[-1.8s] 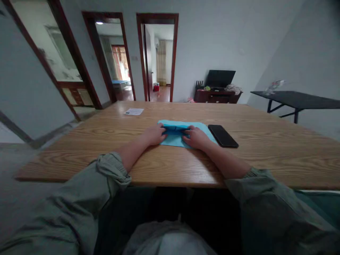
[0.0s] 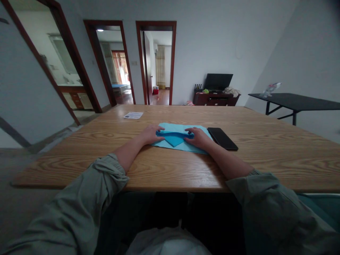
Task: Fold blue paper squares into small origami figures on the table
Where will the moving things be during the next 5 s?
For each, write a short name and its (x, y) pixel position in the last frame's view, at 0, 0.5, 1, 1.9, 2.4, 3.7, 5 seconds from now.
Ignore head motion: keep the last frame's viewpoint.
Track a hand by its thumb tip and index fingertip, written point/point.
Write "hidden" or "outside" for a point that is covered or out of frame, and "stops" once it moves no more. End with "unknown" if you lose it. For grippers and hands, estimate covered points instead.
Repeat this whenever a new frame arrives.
bright blue origami paper: (174, 137) (175, 139) (174, 143) (178, 126) (174, 135) stops
left hand: (164, 139)/(164, 130) (165, 136)/(164, 133) (163, 140)/(163, 135) (160, 126)/(162, 125) (161, 138)/(160, 137) (162, 138)/(160, 138) (172, 147)/(166, 137)
right hand: (186, 139)/(185, 130) (186, 137)/(187, 136) (186, 142)/(188, 136) (196, 129)/(192, 126) (190, 139)/(189, 136) (191, 139)/(191, 139) (179, 144)/(182, 135)

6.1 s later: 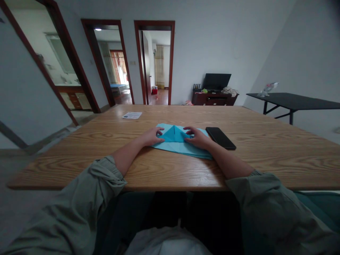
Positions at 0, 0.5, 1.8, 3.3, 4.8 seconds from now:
left hand: (164, 141)/(164, 130) (161, 139)/(163, 136) (158, 136)/(157, 135) (160, 136)/(158, 135) (176, 145)/(176, 136)
right hand: (186, 139)/(184, 130) (188, 138)/(185, 136) (187, 140)/(185, 138) (190, 134)/(188, 133) (176, 144)/(176, 134)

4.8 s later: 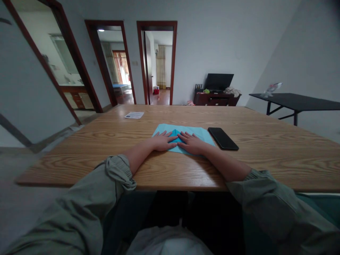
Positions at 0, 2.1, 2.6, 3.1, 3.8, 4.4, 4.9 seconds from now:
bright blue origami paper: (175, 137) (178, 135) (177, 135) (174, 129) (179, 117) (176, 132) (175, 139)
left hand: (178, 145)/(178, 137) (164, 138)/(169, 136) (163, 137)/(169, 135) (164, 125)/(167, 124) (177, 119)/(175, 101) (165, 130)/(172, 123) (174, 149)/(174, 135)

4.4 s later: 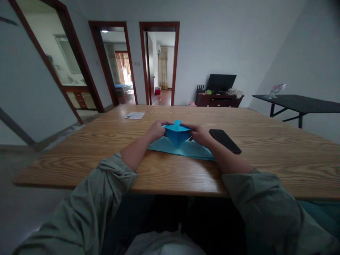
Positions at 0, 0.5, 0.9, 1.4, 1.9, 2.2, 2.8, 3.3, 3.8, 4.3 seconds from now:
bright blue origami paper: (177, 133) (176, 141) (177, 142) (176, 138) (177, 140) (178, 142) (180, 141) (176, 120) (172, 121) (176, 133)
left hand: (166, 131)/(173, 124) (175, 152)/(175, 136) (174, 154)/(178, 141) (172, 143)/(172, 143) (169, 136)/(175, 129) (173, 140)/(175, 137) (177, 146)/(179, 139) (177, 126)/(180, 127) (168, 116)/(169, 114) (170, 129)/(169, 122)
right hand: (189, 133)/(180, 124) (183, 149)/(180, 137) (179, 154)/(177, 139) (182, 147)/(179, 140) (184, 137)/(184, 137) (185, 140)/(180, 136) (183, 135)/(183, 131) (185, 123)/(179, 121) (180, 135)/(175, 123) (187, 136)/(180, 129)

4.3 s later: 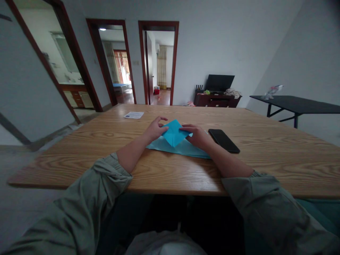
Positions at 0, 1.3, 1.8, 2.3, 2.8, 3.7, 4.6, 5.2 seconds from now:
bright blue origami paper: (175, 132) (175, 142) (175, 140) (173, 141) (173, 141) (173, 138) (174, 138) (176, 132)
left hand: (169, 128)/(168, 122) (167, 141)/(170, 137) (167, 141)/(170, 137) (167, 142)/(169, 137) (162, 145)/(167, 138) (168, 140)/(169, 139) (173, 142)/(175, 137) (170, 132)/(172, 131)

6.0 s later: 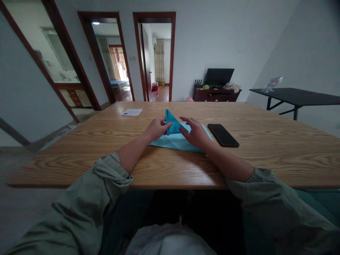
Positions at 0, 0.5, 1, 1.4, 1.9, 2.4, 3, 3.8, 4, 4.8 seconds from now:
bright blue origami paper: (174, 124) (175, 120) (179, 124) (176, 121) (176, 119) (179, 118) (177, 124) (177, 129) stops
left hand: (173, 124)/(171, 126) (177, 122)/(175, 116) (174, 122)/(167, 111) (173, 121)/(169, 119) (180, 124)/(178, 115) (180, 125)/(181, 116) (178, 125)/(181, 118) (173, 129)/(176, 120) (172, 127)/(176, 120) (178, 136)/(176, 129)
right hand: (180, 129)/(179, 118) (174, 130)/(172, 119) (180, 127)/(176, 129) (178, 130)/(182, 111) (176, 129)/(172, 122) (177, 128)/(174, 121) (179, 127)/(178, 113) (186, 129)/(178, 122) (185, 129)/(178, 121) (180, 130)/(179, 129)

